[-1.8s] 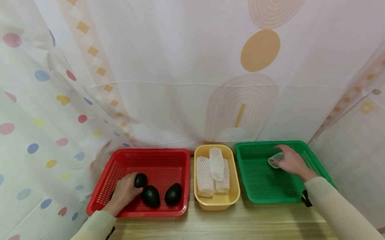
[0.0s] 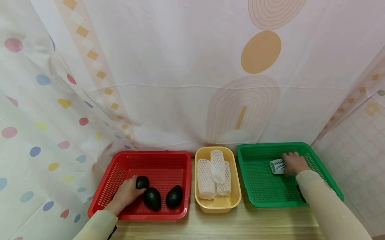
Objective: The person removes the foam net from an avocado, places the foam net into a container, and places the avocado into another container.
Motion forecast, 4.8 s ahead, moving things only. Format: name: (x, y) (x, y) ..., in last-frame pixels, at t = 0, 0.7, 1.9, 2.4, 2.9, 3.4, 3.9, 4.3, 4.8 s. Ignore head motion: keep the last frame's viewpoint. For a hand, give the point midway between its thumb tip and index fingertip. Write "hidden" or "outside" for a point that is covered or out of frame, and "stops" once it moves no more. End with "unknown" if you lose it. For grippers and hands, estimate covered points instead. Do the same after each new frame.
dark green avocado: (142, 183) (140, 184) (136, 190) stops
dark green avocado: (282, 166) (284, 163) (284, 157) (275, 166) (265, 179) (253, 196) (239, 213) (232, 223) (226, 229)
white foam net sleeve: (278, 167) (280, 162) (279, 156) (269, 164) (260, 177) (246, 194) (234, 212) (228, 222) (222, 229)
left hand: (134, 183) (133, 183) (141, 179) (149, 180) (157, 187) (170, 196) (183, 209) (188, 216) (195, 224)
right hand: (274, 165) (275, 162) (270, 156) (260, 164) (250, 176) (237, 192) (225, 210) (217, 219) (213, 225)

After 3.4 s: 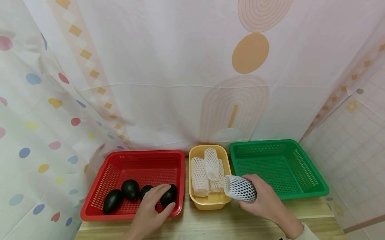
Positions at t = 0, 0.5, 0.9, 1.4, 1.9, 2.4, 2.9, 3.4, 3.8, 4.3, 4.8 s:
dark green avocado: (245, 190) (233, 208) (227, 217) (221, 223) (217, 225) (214, 225) (215, 224) (212, 226) (208, 226) (205, 227) (202, 227)
white foam net sleeve: (239, 189) (228, 207) (222, 216) (217, 224) (214, 225) (214, 225) (217, 224) stops
left hand: (165, 194) (178, 206) (183, 213) (191, 221) (194, 225) (195, 223) (197, 220) (200, 221) (198, 224) stops
right hand: (230, 187) (219, 206) (212, 215) (208, 221) (206, 224) (205, 224) (211, 222) (210, 224) (210, 225) (210, 225) (215, 223)

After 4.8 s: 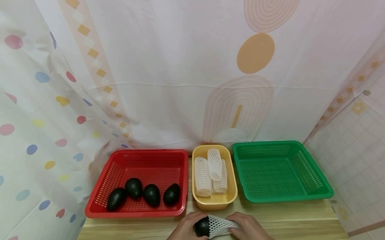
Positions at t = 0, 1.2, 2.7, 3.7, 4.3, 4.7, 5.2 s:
dark green avocado: (204, 227) (199, 221) (167, 180) (163, 171) (165, 174) (164, 174) (166, 178)
white foam net sleeve: (221, 226) (229, 216) (231, 186) (224, 175) (219, 174) (217, 176) (215, 185)
left hand: (200, 224) (192, 220) (160, 178) (157, 169) (158, 172) (157, 172) (158, 175)
right hand: (217, 223) (228, 217) (227, 188) (219, 177) (215, 176) (213, 179) (213, 182)

